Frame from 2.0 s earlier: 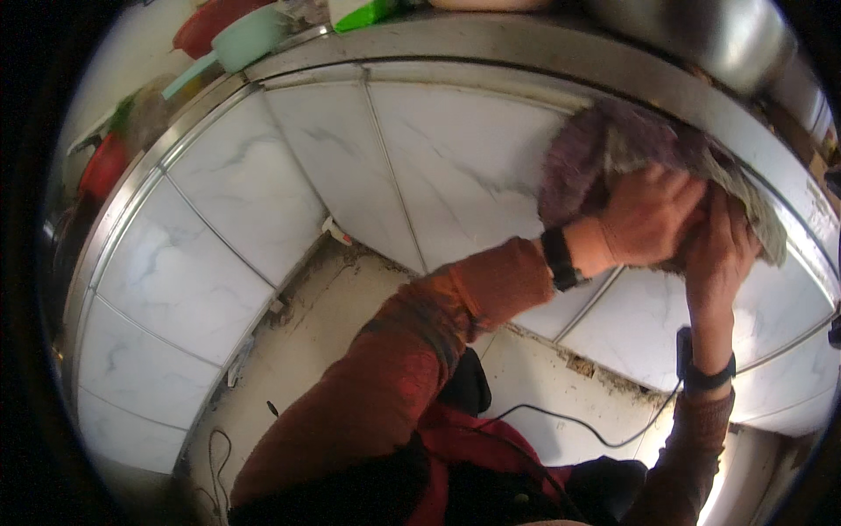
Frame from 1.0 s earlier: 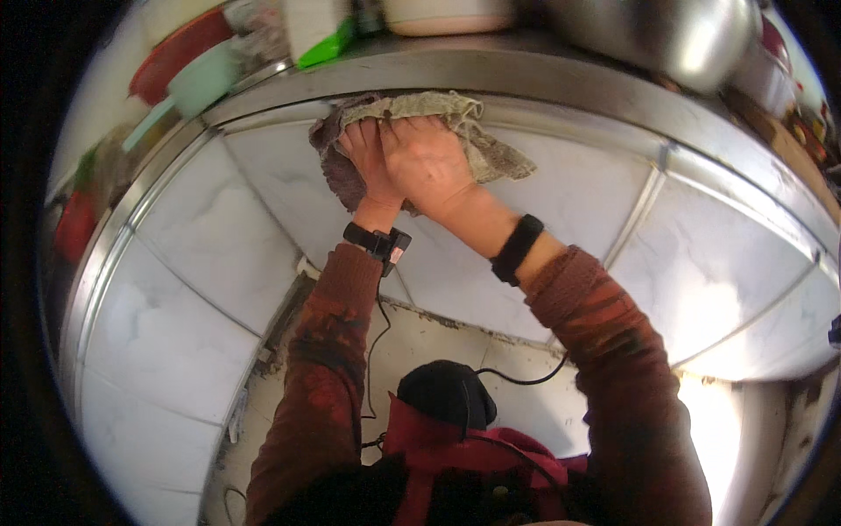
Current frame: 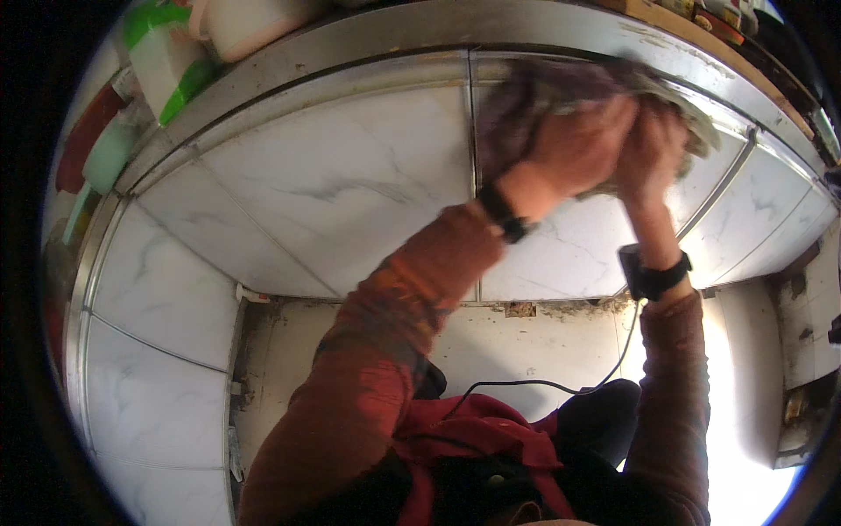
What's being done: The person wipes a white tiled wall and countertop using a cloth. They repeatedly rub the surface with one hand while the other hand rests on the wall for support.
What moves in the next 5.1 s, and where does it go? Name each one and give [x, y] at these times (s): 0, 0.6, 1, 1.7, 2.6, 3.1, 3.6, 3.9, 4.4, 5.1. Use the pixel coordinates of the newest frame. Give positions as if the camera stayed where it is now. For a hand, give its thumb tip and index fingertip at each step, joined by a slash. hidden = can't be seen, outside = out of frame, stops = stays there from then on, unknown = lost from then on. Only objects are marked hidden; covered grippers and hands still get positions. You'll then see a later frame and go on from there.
purple and grey-green cleaning cloth: [587, 116] [305, 139] [554, 120] [631, 122] [190, 179] [215, 170] [590, 132] [723, 152] [717, 162] [774, 196]
left hand: [615, 129]/[629, 107] [288, 142]/[262, 128] [585, 135]/[581, 88] [668, 144]/[677, 114] [191, 175]/[179, 170] [229, 161]/[206, 149] [617, 143]/[603, 88] [738, 169]/[746, 140] [715, 153]/[725, 141] [745, 163]/[754, 154]
right hand: [630, 116]/[636, 91] [271, 167]/[265, 149] [595, 136]/[597, 102] [674, 125]/[685, 111] [169, 201]/[164, 191] [211, 182]/[196, 165] [619, 160]/[618, 126] [735, 165]/[738, 150] [699, 170]/[706, 155] [776, 190]/[780, 175]

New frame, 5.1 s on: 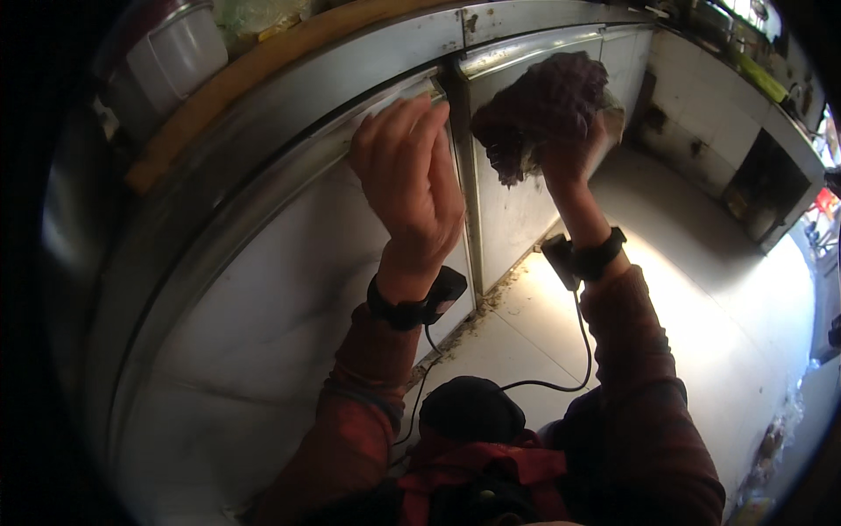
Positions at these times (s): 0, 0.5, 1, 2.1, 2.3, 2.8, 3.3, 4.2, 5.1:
purple and grey-green cleaning cloth: [545, 112] [490, 106] [583, 67] [461, 116] [574, 71] [497, 101] [627, 66] [604, 54] [593, 58]
left hand: [448, 136]/[450, 113] [443, 141]/[439, 120] [431, 149]/[413, 122] [419, 160]/[396, 126] [424, 159]/[402, 127] [435, 163]/[401, 130] [439, 163]/[408, 131] [442, 169]/[411, 133] [445, 161]/[414, 130]
right hand: [544, 102]/[538, 80] [457, 114]/[461, 80] [564, 51]/[559, 44] [477, 122]/[470, 114] [574, 48]/[580, 46] [511, 92]/[512, 89] [590, 41]/[589, 29] [565, 37]/[568, 26] [566, 43]/[567, 32]

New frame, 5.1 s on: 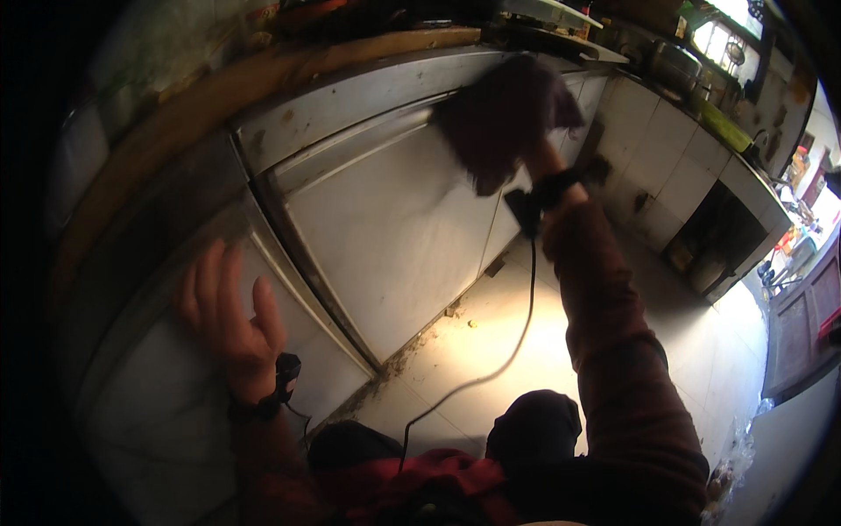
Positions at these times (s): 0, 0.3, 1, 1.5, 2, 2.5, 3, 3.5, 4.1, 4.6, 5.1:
purple and grey-green cleaning cloth: [506, 116] [518, 108] [413, 132] [454, 194] [428, 243] [369, 285] [412, 296] [425, 277] [427, 281] [411, 287] [418, 279]
left hand: [259, 280]/[233, 245] [255, 273]/[236, 244] [252, 276]/[232, 244] [253, 267]/[235, 245] [332, 305]/[326, 279] [318, 312]/[303, 282] [297, 287]/[303, 274] [315, 284]/[314, 271] [273, 430]/[293, 344] unknown
right hand: [474, 99]/[479, 85] [479, 102]/[486, 99] [425, 123]/[440, 100] [438, 169]/[459, 147] [410, 228]/[434, 205] [333, 279]/[350, 248] [371, 303]/[363, 290] [392, 277]/[398, 262] [402, 271]/[407, 255] [387, 274]/[391, 259] [381, 282]/[385, 268]

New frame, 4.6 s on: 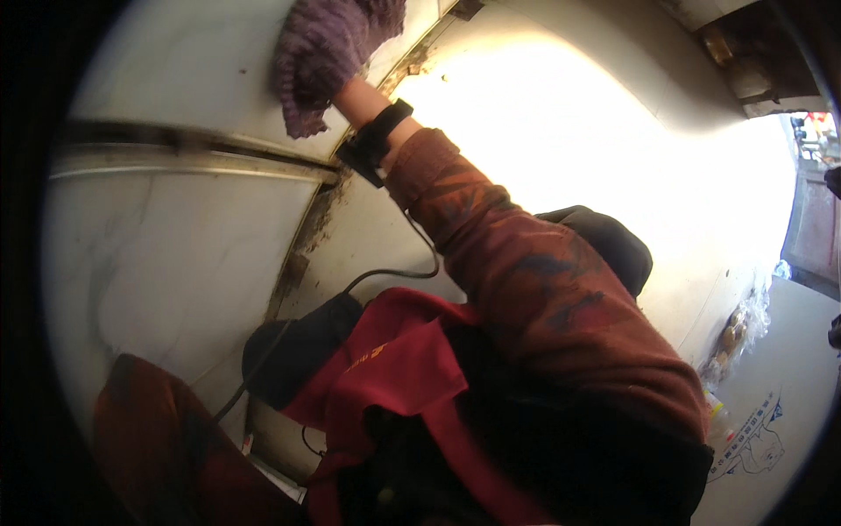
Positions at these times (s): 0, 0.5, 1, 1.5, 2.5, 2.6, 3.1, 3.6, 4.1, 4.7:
purple and grey-green cleaning cloth: [328, 50] [337, 37] [306, 80] [404, 12] [323, 120] [326, 120] [381, 55] [386, 66] [316, 151] [363, 89]
right hand: [285, 49]/[289, 29] [282, 63]/[285, 44] [259, 109]/[262, 87] [352, 36]/[351, 33] [284, 138]/[288, 107] [284, 149]/[284, 119] [351, 64]/[367, 42] [359, 61]/[365, 48] [279, 176]/[276, 152] [322, 95]/[329, 92]

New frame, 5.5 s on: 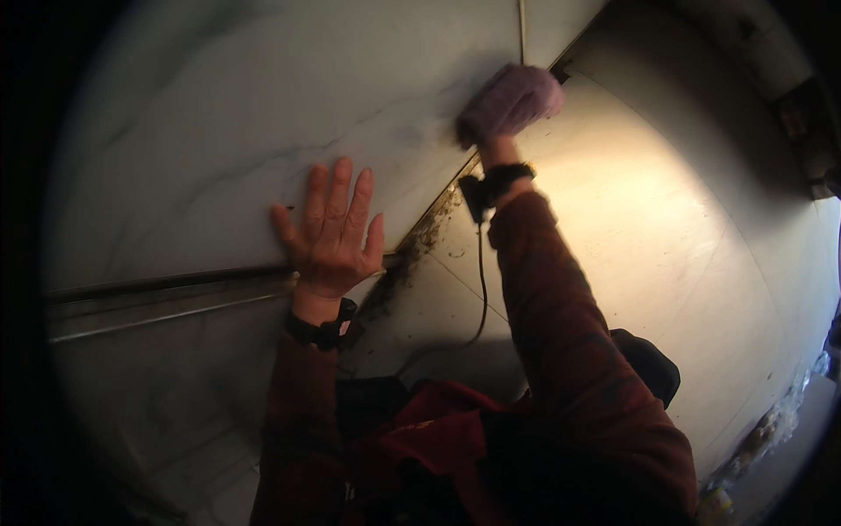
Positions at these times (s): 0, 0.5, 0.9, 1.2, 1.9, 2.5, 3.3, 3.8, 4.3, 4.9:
purple and grey-green cleaning cloth: [510, 104] [506, 104] [451, 80] [504, 125] [494, 131] [514, 121] [447, 157] [382, 148] [357, 199] [406, 140]
left hand: [369, 216]/[364, 174] [366, 217]/[358, 177] [369, 217]/[359, 176] [371, 219]/[356, 177] [368, 219]/[353, 176] [367, 218]/[353, 174] [361, 205]/[357, 165] [331, 311]/[331, 288] [328, 317]/[314, 296] [304, 304]/[290, 286]
right hand: [477, 111]/[488, 97] [480, 99]/[496, 80] [417, 82]/[431, 46] [497, 78]/[512, 62] [479, 118]/[491, 105] [476, 112]/[487, 105] [402, 167]/[415, 142] [336, 194]/[332, 175] [337, 220]/[316, 207] [348, 187]/[340, 158]

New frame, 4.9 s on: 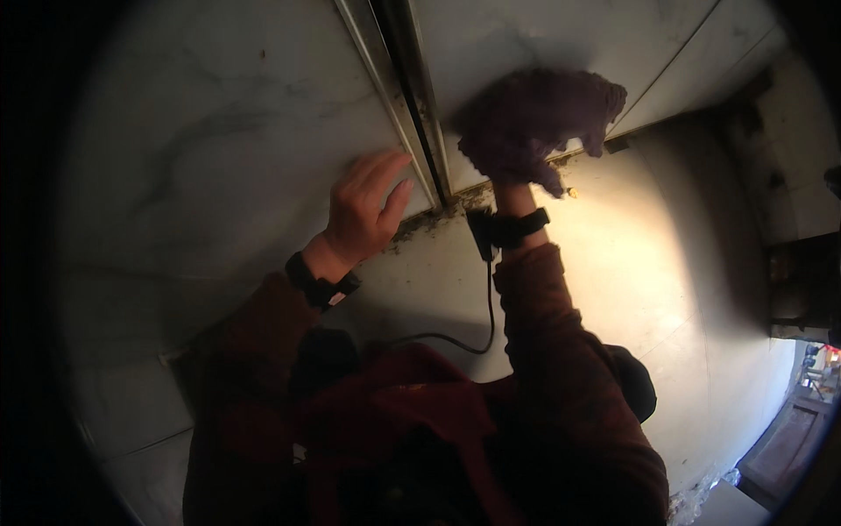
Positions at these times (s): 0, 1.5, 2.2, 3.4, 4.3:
purple and grey-green cleaning cloth: [539, 121] [536, 106] [438, 96] [400, 14] [433, 207]
left hand: [403, 184]/[404, 160] [415, 196]/[414, 187] [427, 246]/[426, 234] [397, 301]/[400, 297] [400, 261]/[412, 245]
right hand: [467, 125]/[481, 100] [464, 115]/[476, 100] [383, 106]/[408, 55] [386, 58]/[405, 31] [418, 193]/[429, 182]

